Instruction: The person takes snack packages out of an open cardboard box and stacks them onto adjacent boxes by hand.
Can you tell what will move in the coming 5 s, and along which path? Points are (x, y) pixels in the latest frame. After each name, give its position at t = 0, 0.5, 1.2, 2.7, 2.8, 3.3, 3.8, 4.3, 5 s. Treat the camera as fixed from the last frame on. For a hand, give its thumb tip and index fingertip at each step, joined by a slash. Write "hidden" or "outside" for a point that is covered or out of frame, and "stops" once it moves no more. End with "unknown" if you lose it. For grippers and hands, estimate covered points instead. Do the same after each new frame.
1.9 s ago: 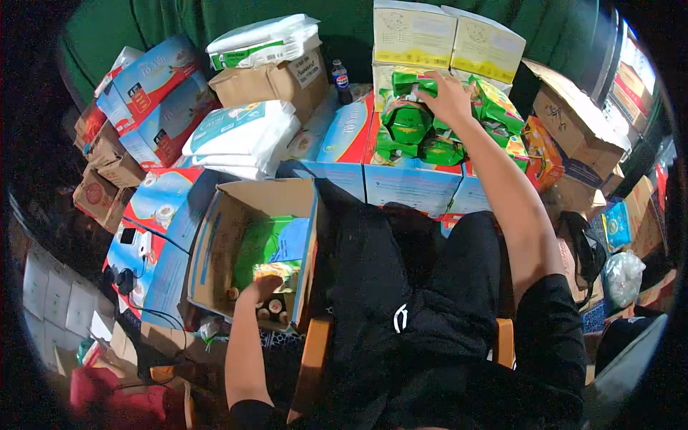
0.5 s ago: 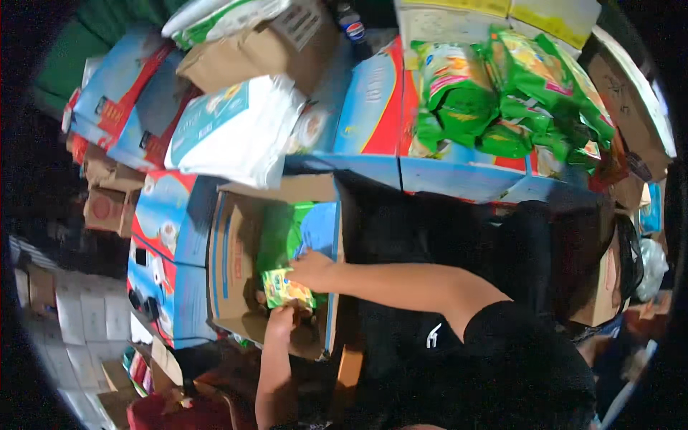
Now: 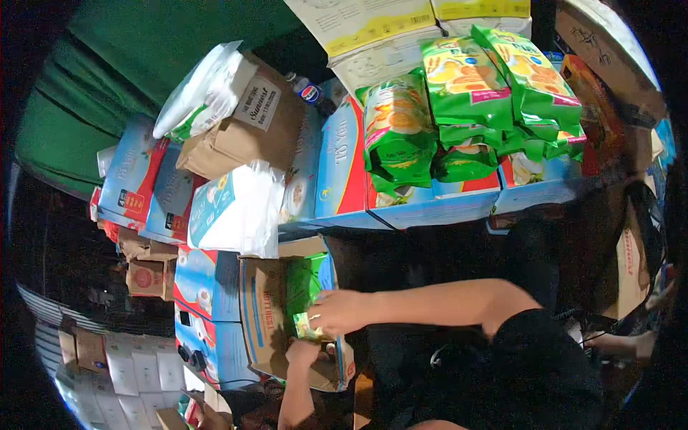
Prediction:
green Pia snack package: (308, 326) (339, 325) hidden hidden hidden hidden hidden hidden hidden
green Pia snack package: (397, 124) (397, 124) (374, 166) (305, 319) (304, 320) (301, 328) stops
green Pia snack package: (402, 174) (402, 174) (402, 174) (402, 174) (402, 174) (402, 174) (399, 148) (392, 153) (267, 332)
left hand: (322, 341)/(315, 338) (379, 178)/(344, 130) (392, 207)/(346, 163) (330, 340)/(322, 332) (327, 343)/(319, 337) (309, 319)/(311, 318) (348, 142)/(346, 147) (347, 170)/(350, 159) (282, 345)/(279, 336)
right hand: (327, 333)/(317, 327) (422, 202)/(421, 182) (413, 238)/(421, 175) (331, 307)/(324, 297) (332, 309)/(319, 303) (414, 204)/(413, 183) (413, 206)/(429, 162) (396, 211)/(409, 170) (311, 334)/(298, 304)

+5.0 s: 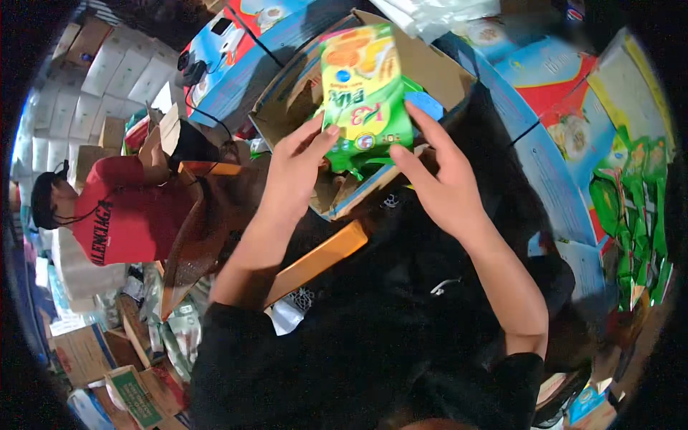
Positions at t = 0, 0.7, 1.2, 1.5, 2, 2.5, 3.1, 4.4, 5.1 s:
green Pia snack package: (363, 99) (390, 95) (374, 92) (442, 111) hidden hidden hidden hidden hidden
green Pia snack package: (661, 189) (661, 189) (661, 189) (661, 189) (663, 189) (636, 175) (398, 93) (404, 100) (404, 100)
left hand: (335, 128)/(332, 116) (388, 127)/(378, 115) (368, 116)/(374, 108) (462, 180)/(461, 159) (658, 153)/(641, 137) (610, 144)/(597, 127) (375, 114)/(371, 114) (462, 215)/(469, 196) (448, 188)/(456, 178)
right hand: (396, 153)/(408, 110) (430, 95)/(428, 87) (387, 128)/(387, 115) (516, 172)/(522, 159) (622, 235)/(645, 242) (600, 269)/(629, 238) (430, 114)/(445, 98) (555, 189)/(562, 178) (631, 222)/(614, 217)

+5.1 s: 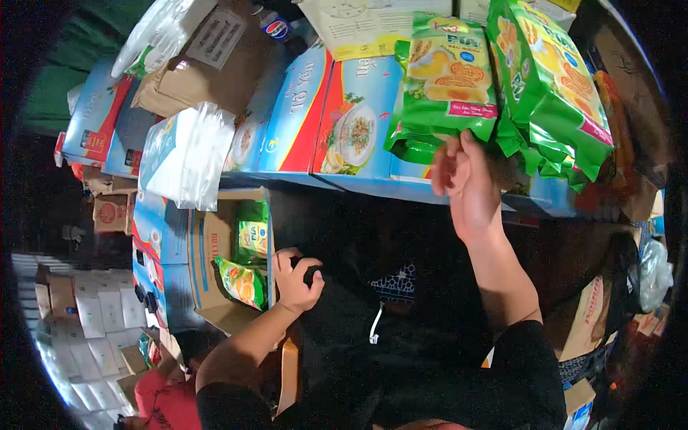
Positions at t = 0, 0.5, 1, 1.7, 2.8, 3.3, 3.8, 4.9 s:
green Pia snack package: (449, 81) (417, 146) (264, 277) (245, 233) stops
green Pia snack package: (414, 140) (414, 140) (414, 140) (414, 140) (426, 98) (386, 163) (237, 316) (245, 314)
left hand: (318, 273)/(316, 263) (323, 272)/(318, 260) (261, 276)/(264, 255) (255, 245)/(249, 249) (349, 258)/(340, 248) (342, 251)/(336, 238) (236, 298)/(254, 306) (253, 317)/(248, 308)
right hand: (471, 131)/(447, 155) (464, 196)/(439, 204) (314, 312)/(319, 312) (258, 235)/(269, 244) (438, 144)/(421, 108) (443, 165)/(423, 151) (288, 339)/(275, 346) (276, 342)/(271, 338)

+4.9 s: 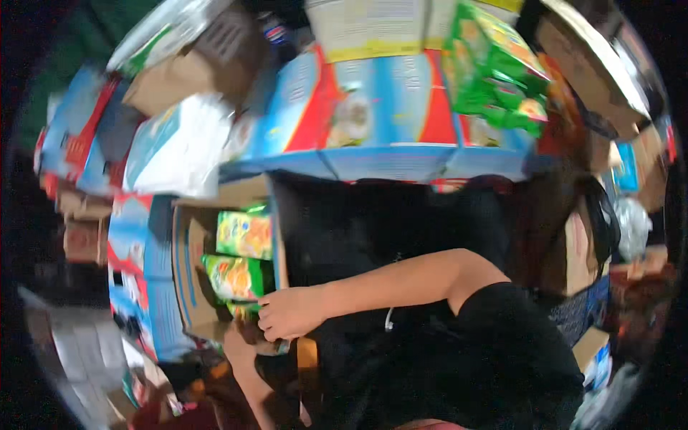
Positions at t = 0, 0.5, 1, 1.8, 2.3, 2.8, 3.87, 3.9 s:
green Pia snack package: (245, 312) hidden hidden (226, 327) hidden hidden hidden hidden
green Pia snack package: (501, 52) (501, 52) (504, 57) (243, 297) (236, 324) (246, 320) (231, 313) (231, 313)
green Pia snack package: (495, 95) (495, 95) (495, 95) (495, 95) (495, 95) (495, 95) (493, 56) (491, 54)
left hand: (249, 322)/(242, 314) (395, 180)/(386, 154) (499, 74)/(474, 54) (269, 322)/(265, 323) (263, 329)/(259, 335) (255, 316)/(237, 302) (377, 225)/(360, 224) (377, 225)/(360, 225)
right hand: (284, 338)/(278, 333) (536, 120)/(564, 116) (534, 104)/(538, 85) (289, 289)/(276, 271) (252, 316)/(236, 306) (298, 320)/(261, 316) (529, 73)/(530, 58) (529, 71)/(529, 57)

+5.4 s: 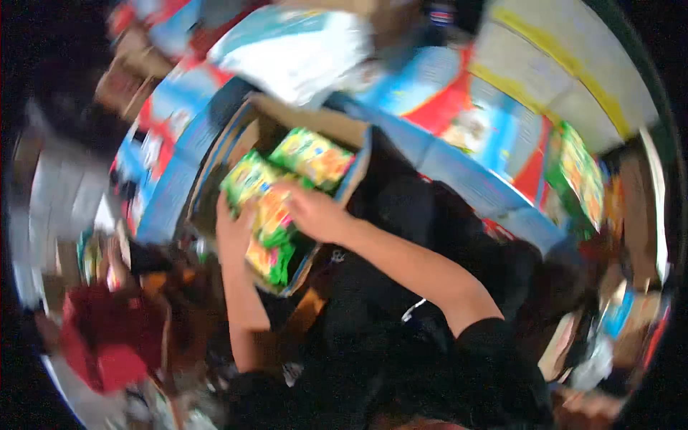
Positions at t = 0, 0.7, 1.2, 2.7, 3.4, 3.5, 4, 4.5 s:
green Pia snack package: (570, 177) (586, 166) (563, 153) (311, 146) (302, 150) (307, 147) stops
left hand: (253, 199)/(227, 191) (409, 217)/(410, 203) (404, 214)/(402, 205) (336, 200)/(319, 181) (344, 196)/(338, 177) (348, 196)/(343, 178) (388, 234)/(372, 208) (385, 224)/(371, 198)
right hand: (287, 208)/(277, 190) (553, 183)/(573, 161) (541, 179)/(538, 162) (343, 139)/(328, 114) (324, 140)/(305, 119) (328, 145)/(316, 125) (554, 166)/(563, 150) (596, 202)/(602, 198)

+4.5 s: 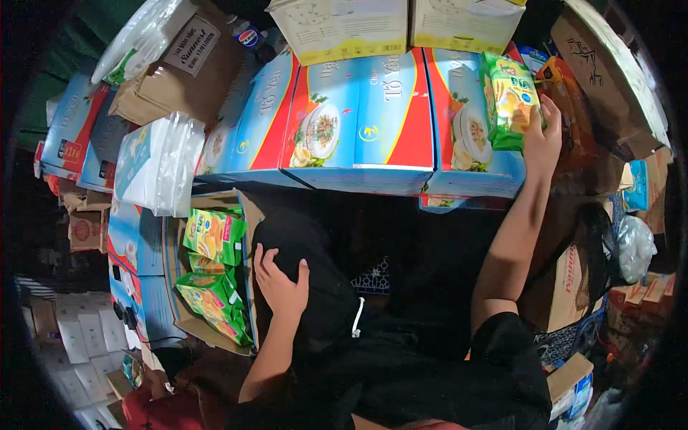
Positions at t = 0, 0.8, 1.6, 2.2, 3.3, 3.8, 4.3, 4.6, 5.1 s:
green Pia snack package: (214, 235) (214, 235) (214, 235) (214, 235) (214, 235) (214, 235) (211, 237) (214, 245) (308, 164)
green Pia snack package: (512, 101) (442, 99) (174, 305) (197, 336) (195, 319) stops
left hand: (301, 263)/(274, 249) (312, 266)/(294, 252) (189, 310)/(193, 307) (216, 341)/(208, 346) (311, 284)/(306, 274) (240, 262)/(219, 258) (238, 258)/(219, 253) (217, 272)/(199, 263) (278, 224)/(267, 209)
right hand: (535, 107)/(543, 98) (493, 99)/(501, 72) (181, 298)/(171, 293) (214, 340)/(202, 335) (325, 272)/(291, 244) (249, 220)/(240, 204) (247, 239)/(231, 228) (234, 260)/(233, 253) (331, 239)/(317, 218)

